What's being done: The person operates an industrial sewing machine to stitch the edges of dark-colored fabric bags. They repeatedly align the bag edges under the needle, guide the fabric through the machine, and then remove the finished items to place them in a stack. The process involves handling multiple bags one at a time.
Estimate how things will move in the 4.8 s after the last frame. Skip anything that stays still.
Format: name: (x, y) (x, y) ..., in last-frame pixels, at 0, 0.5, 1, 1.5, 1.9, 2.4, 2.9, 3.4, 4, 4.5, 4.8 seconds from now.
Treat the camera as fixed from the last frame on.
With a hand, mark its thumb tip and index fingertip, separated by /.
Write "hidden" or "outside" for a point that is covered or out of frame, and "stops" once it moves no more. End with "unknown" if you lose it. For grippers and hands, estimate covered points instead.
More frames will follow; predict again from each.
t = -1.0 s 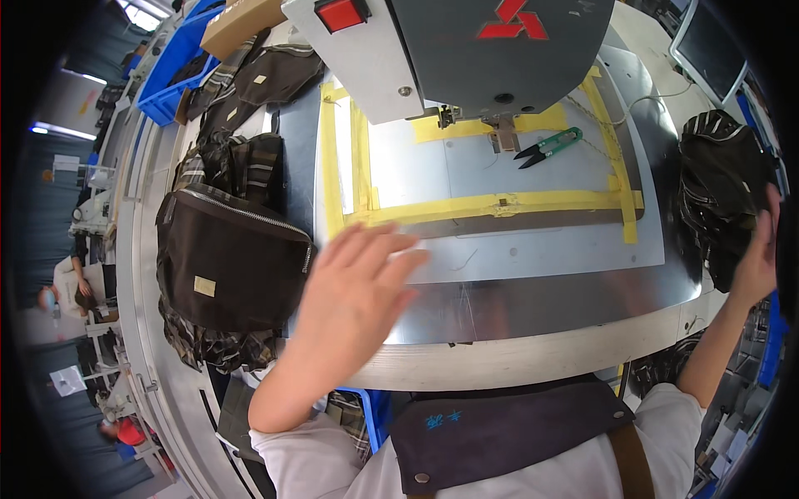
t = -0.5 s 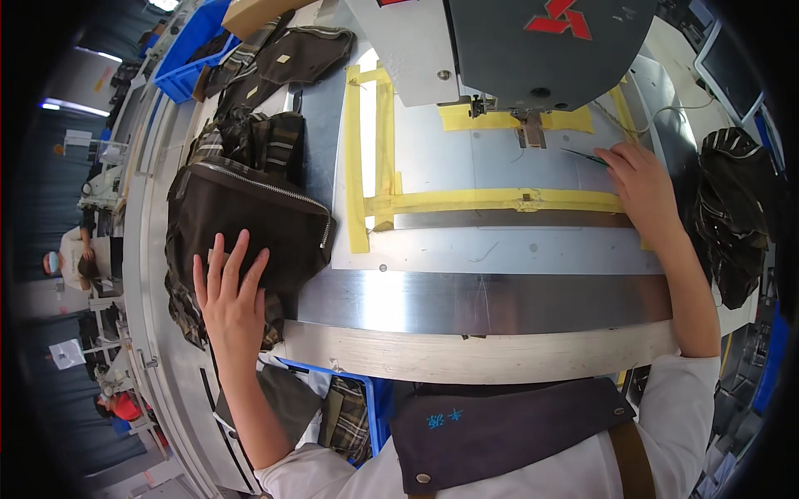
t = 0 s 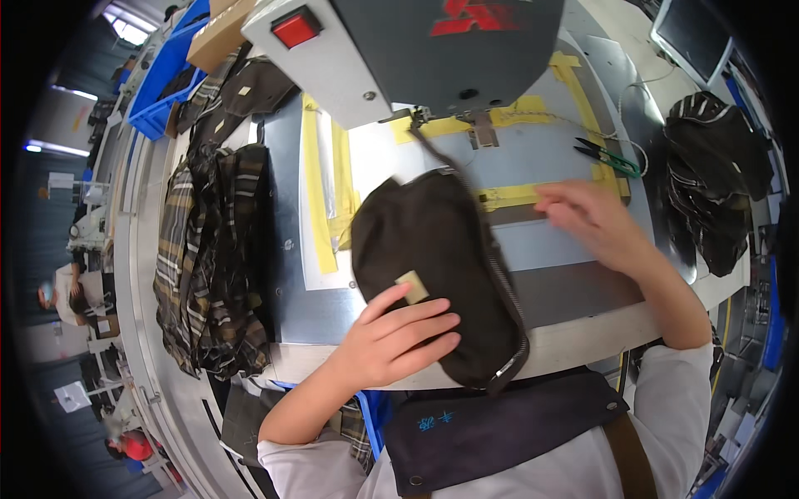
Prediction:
dark brown zippered bag: (437, 274) (502, 275) (477, 275) (478, 276) stops
left hand: (431, 341)/(447, 333) (450, 245)/(445, 222) (465, 189)/(459, 182) (473, 211)/(468, 199) (479, 204)/(475, 189) (472, 202)/(473, 190) (478, 207)/(478, 193) (472, 201)/(470, 193) (470, 202)/(468, 193) (472, 199)/(466, 186) (474, 208)/(470, 195)
right hand: (552, 209)/(546, 189) (504, 180)/(511, 179) (492, 190)/(487, 183) (487, 196)/(486, 195) (489, 188)/(491, 188) (496, 198)/(497, 194) (487, 192)/(491, 198) (493, 196)/(496, 197) (488, 185)/(496, 193) (497, 190)/(491, 184) (497, 205)/(495, 199)

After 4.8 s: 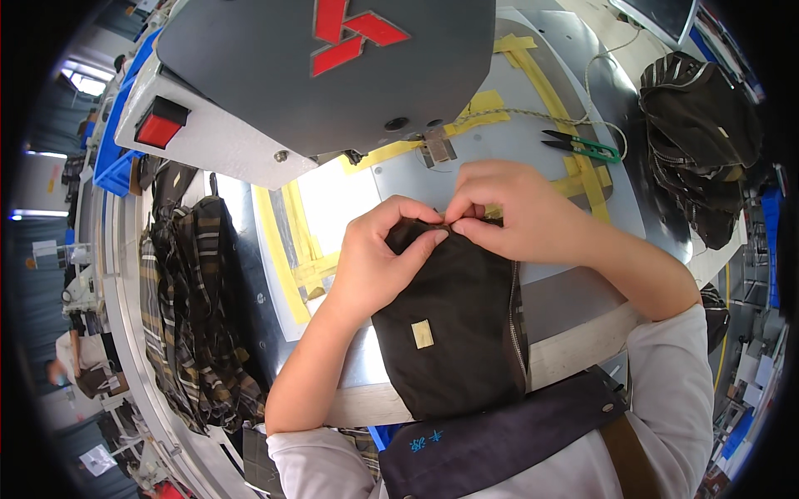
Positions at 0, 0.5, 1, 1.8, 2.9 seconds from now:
left hand: (437, 233)/(431, 221) (431, 228)/(423, 223) (435, 222)/(431, 215) (434, 224)/(428, 219) (424, 208)/(421, 203)
right hand: (462, 228)/(459, 221) (450, 214)/(453, 217) stops

